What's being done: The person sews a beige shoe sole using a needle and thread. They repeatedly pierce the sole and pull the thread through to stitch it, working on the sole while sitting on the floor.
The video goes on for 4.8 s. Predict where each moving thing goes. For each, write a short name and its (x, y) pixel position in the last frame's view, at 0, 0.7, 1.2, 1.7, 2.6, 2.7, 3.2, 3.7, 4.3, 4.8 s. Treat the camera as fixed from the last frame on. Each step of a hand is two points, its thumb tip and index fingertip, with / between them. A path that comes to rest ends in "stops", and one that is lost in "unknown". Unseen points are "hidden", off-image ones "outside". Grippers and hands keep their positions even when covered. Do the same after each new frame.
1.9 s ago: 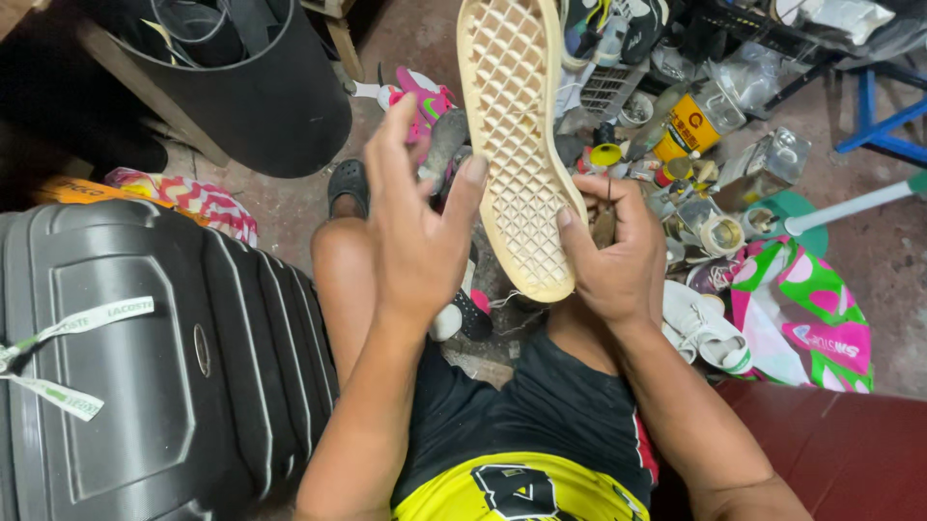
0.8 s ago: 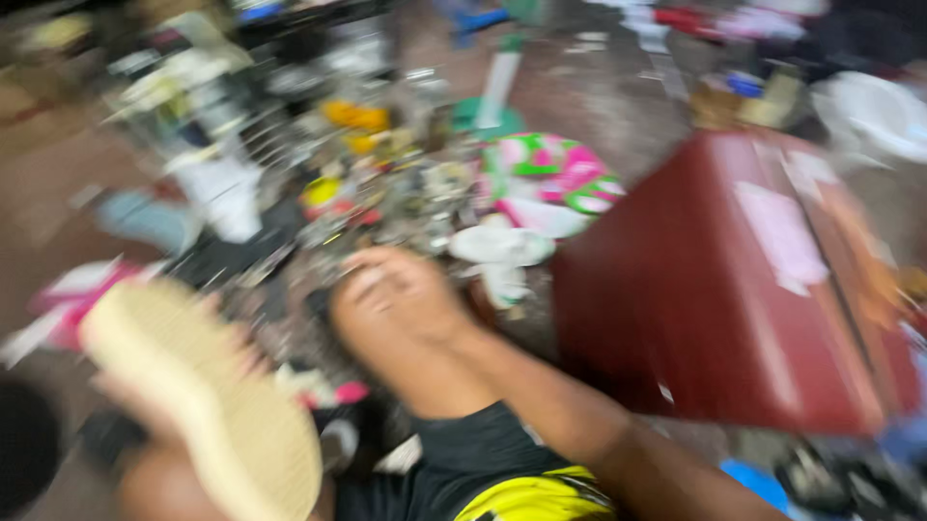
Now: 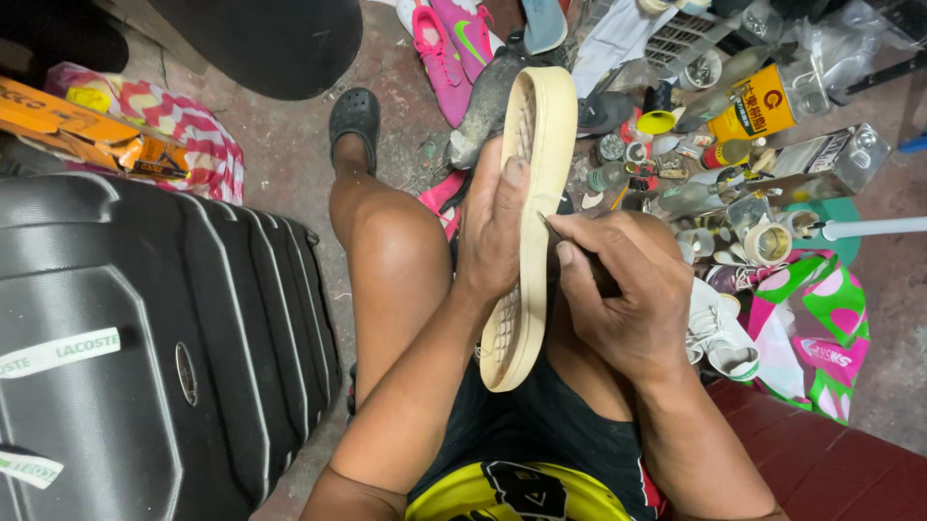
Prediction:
beige rubber shoe sole: (533, 229) (501, 213) (526, 233) (530, 233) (523, 224) (526, 233) (533, 246) (556, 253) (528, 210) (531, 218)
wooden-handled stitching awl: (582, 255) (549, 243) (584, 242) (602, 240) (565, 257) (576, 266) (589, 256) (611, 249) (636, 216) (605, 208)
white thread: hidden hidden hidden hidden (546, 232) (537, 232) (520, 227) (544, 229) (514, 187) (530, 213)
left hand: (513, 162)/(540, 141) (481, 151)/(467, 104) (511, 157)/(519, 130) (520, 158)/(539, 151) (501, 161)/(485, 125) (510, 163)/(505, 132) (533, 171)/(555, 169) (586, 205)/(582, 167) (501, 146)/(510, 155) (511, 146)/(512, 140)
right hand: (567, 245)/(560, 218) (531, 230)/(524, 202) (560, 233)/(563, 227) (576, 226)/(579, 217) (559, 260)/(553, 237) (562, 259)/(558, 242) (558, 251)/(566, 247) (582, 241)/(587, 247) (612, 212)/(610, 194) (564, 203)/(579, 204)

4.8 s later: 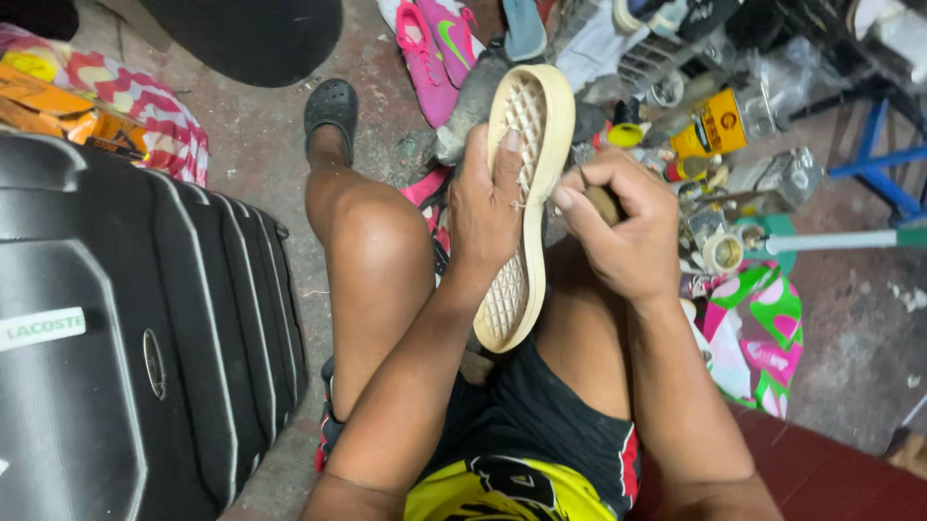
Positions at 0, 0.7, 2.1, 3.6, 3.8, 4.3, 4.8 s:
beige rubber shoe sole: (526, 208) (529, 187) (539, 228) (521, 217) (527, 225) (537, 230) (519, 223)
wooden-handled stitching awl: (600, 200) (599, 238) (613, 220) (571, 246) (577, 241) (583, 241) (555, 237)
white thread: (524, 204) (557, 222) (551, 219) (505, 212) (516, 216) (527, 213) (517, 210)
left hand: (512, 136)/(508, 132) (519, 134)/(494, 100) (537, 150)/(545, 166) (515, 147)/(526, 151) (542, 165)/(560, 164) (533, 154)/(550, 178) (510, 163)/(512, 173)
right hand: (560, 193)/(575, 195) (589, 244)/(591, 258) (603, 220)/(600, 224) (547, 243)/(550, 233) (545, 240)/(548, 236) (555, 233)/(558, 235) (534, 234)/(543, 231)

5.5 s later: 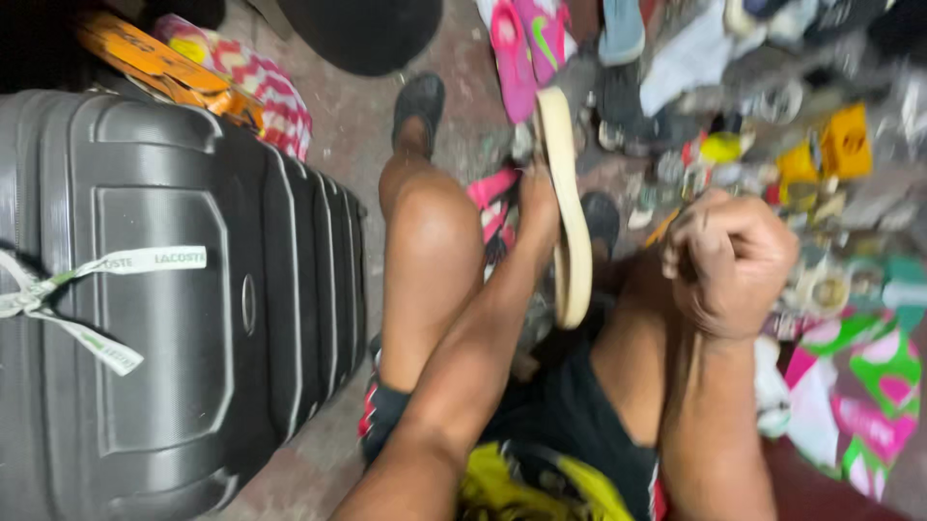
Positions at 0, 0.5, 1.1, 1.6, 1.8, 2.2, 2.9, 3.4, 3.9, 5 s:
beige rubber shoe sole: (566, 205) (591, 223) (560, 214) (567, 212) (569, 213) (577, 205) (580, 217) (572, 210) (573, 208) (582, 223)
wooden-handled stitching awl: (624, 242) (629, 245) (658, 249) (610, 249) (612, 252) (611, 258) (622, 260) (628, 266) (616, 257) (625, 257)
white thread: (570, 219) (560, 227) (535, 205) (532, 226) (534, 229) (547, 237) (540, 231) (535, 230) (537, 232) (546, 243)
left hand: (548, 124)/(580, 136) (579, 146)/(596, 153) (562, 150)/(597, 154) (555, 134)/(589, 151) (557, 132)/(586, 153) (555, 142)/(565, 158) (573, 151)/(614, 163) (561, 139)/(594, 148) (558, 136)/(591, 155) (581, 149)/(606, 159)
right hand: (694, 225)/(686, 229) (600, 243)/(612, 217) (648, 240)/(650, 224) (593, 248)/(587, 217) (593, 248)/(590, 219) (601, 255)/(598, 231) (604, 254)/(602, 230) (607, 268)/(617, 244) (604, 254)/(596, 221) (600, 245)/(611, 247)

